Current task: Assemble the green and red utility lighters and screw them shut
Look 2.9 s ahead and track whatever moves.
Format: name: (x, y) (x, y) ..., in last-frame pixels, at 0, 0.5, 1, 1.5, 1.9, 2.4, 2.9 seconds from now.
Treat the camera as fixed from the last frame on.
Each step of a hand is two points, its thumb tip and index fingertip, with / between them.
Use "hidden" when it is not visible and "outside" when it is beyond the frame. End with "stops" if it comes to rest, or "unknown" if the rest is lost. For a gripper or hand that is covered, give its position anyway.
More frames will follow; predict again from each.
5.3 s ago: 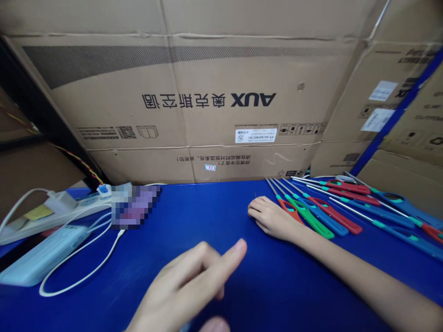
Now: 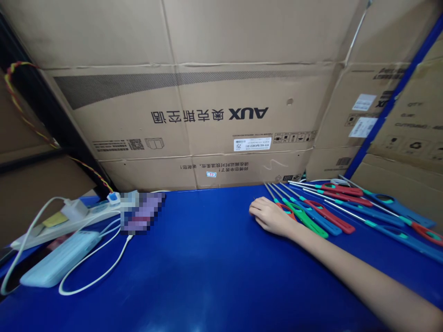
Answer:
right hand: (255, 214)/(252, 218) (260, 207)/(256, 211) (259, 209)/(257, 212) (273, 195)/(271, 196) (293, 190)/(291, 189) (307, 199)/(306, 196) (309, 200)/(310, 199)

